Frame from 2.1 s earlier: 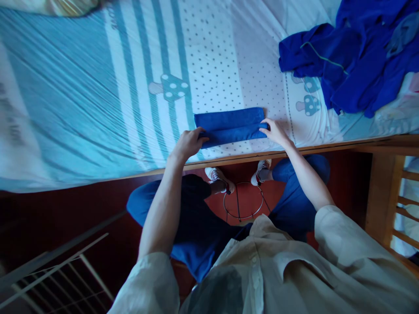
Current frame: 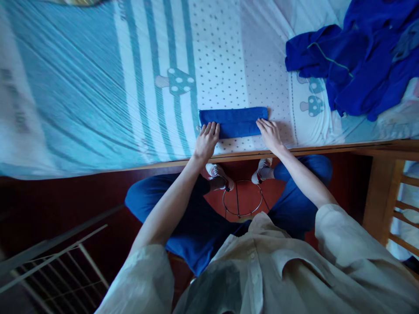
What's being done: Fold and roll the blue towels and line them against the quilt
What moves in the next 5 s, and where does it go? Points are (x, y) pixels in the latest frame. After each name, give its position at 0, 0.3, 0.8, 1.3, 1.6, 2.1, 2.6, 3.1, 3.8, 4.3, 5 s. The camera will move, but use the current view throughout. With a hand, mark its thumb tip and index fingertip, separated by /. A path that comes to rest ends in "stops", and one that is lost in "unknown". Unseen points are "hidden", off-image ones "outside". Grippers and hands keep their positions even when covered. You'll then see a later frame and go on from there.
blue towel: (234, 122) (236, 128) (237, 130) (237, 126) (237, 125) (238, 124) (239, 129) (250, 146) (299, 260) (219, 216) outside
left hand: (212, 139)/(221, 121) (208, 142)/(220, 130) (208, 143)/(218, 133) (206, 128)/(208, 120) (205, 125)/(206, 118) (206, 122)/(207, 116) (211, 132)/(208, 122) (217, 146)/(219, 137) (284, 192)/(298, 179) (225, 176)/(203, 149) unknown
right hand: (262, 130)/(253, 120) (265, 132)/(256, 126) (266, 134)/(258, 126) (263, 123)/(264, 115) (263, 120)/(265, 114) (264, 117)/(265, 113) (260, 136)/(257, 121) (257, 166)/(254, 153) (273, 186)/(272, 184) (189, 167)/(206, 153) outside

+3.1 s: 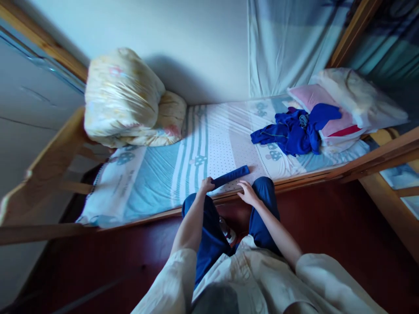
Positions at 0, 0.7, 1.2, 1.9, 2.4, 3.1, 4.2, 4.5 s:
blue towel: (228, 177) (238, 205) (204, 190) (126, 139) (123, 140) (137, 143) stops
blue towel: (321, 118) (321, 118) (321, 118) hidden hidden hidden (319, 120) (313, 121)
left hand: (213, 185)/(215, 181) (236, 184)/(243, 177) (213, 193)/(203, 181) unknown
right hand: (239, 193)/(235, 184) (234, 186)/(234, 185) (194, 178)/(202, 176) (110, 136)/(127, 134) (108, 132)/(124, 130) (165, 159)/(172, 147) (284, 153)/(287, 149) (281, 159)/(279, 158)

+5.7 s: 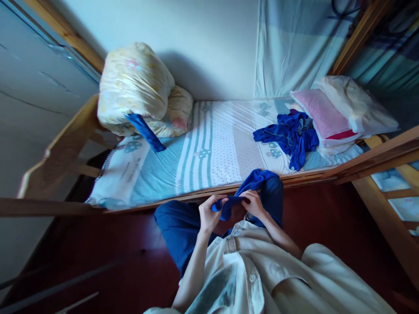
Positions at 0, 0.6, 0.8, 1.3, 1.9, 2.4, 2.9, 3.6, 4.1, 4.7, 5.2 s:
blue towel: (249, 184) (195, 208) (195, 218) (182, 224) (163, 207) (176, 198) (202, 168) (204, 154) (210, 161) (211, 163) (208, 161)
left hand: (225, 197)/(226, 198) (132, 217)/(126, 216) (120, 234)/(122, 233) unknown
right hand: (242, 199)/(237, 196) (282, 184)/(276, 182) (291, 181)/(287, 178) (286, 185)/(289, 187) (298, 166)/(292, 167) (297, 163)/(296, 164) (274, 139)/(272, 141) (263, 156)/(258, 157) (264, 167)/(260, 168) (261, 176)/(260, 174) (202, 172)/(199, 167)

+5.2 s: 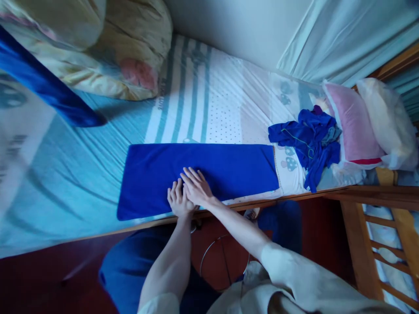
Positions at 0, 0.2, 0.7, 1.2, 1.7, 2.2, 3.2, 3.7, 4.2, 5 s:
right hand: (189, 185)/(183, 174) (189, 181)/(183, 171) (231, 174)/(233, 162) (261, 169)/(265, 160) (262, 165)/(267, 157) (200, 168)/(199, 155) (260, 153)/(263, 145) (268, 160)/(272, 153) (219, 174)/(224, 162) (207, 180)/(212, 166)

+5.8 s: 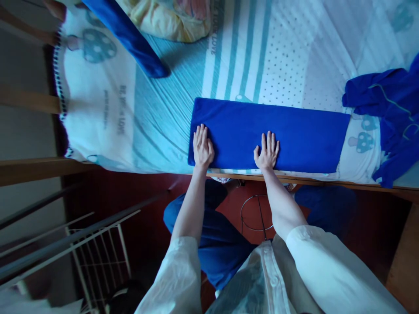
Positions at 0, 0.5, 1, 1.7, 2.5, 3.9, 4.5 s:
left hand: (209, 139)/(206, 127) (263, 131)/(266, 118) (213, 111)/(206, 97) (233, 145)/(224, 131) (234, 146)/(226, 131) (275, 180)/(279, 178) (268, 173)/(268, 172)
right hand: (257, 147)/(262, 132) (257, 147)/(263, 133) (257, 148)/(262, 132) (255, 149)/(262, 133) (326, 163)/(332, 155) (273, 112)/(272, 106) (265, 105)/(268, 108)

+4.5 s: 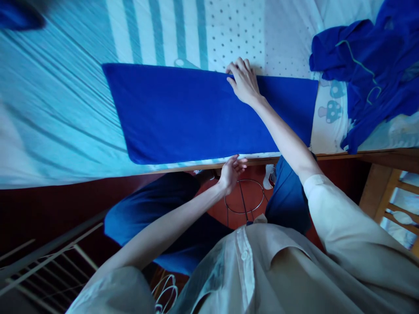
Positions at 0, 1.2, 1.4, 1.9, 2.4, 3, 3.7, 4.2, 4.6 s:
blue towel: (213, 115) (271, 159) (288, 199) (337, 270) (367, 288) (342, 283) outside (283, 224) (278, 79)
left hand: (237, 157)/(238, 156) (238, 184)/(237, 186) (216, 205)/(212, 205) unknown
right hand: (217, 71)/(225, 76) (303, 80)/(299, 80) (367, 101)/(361, 97) outside outside outside outside (386, 153)/(399, 155) outside

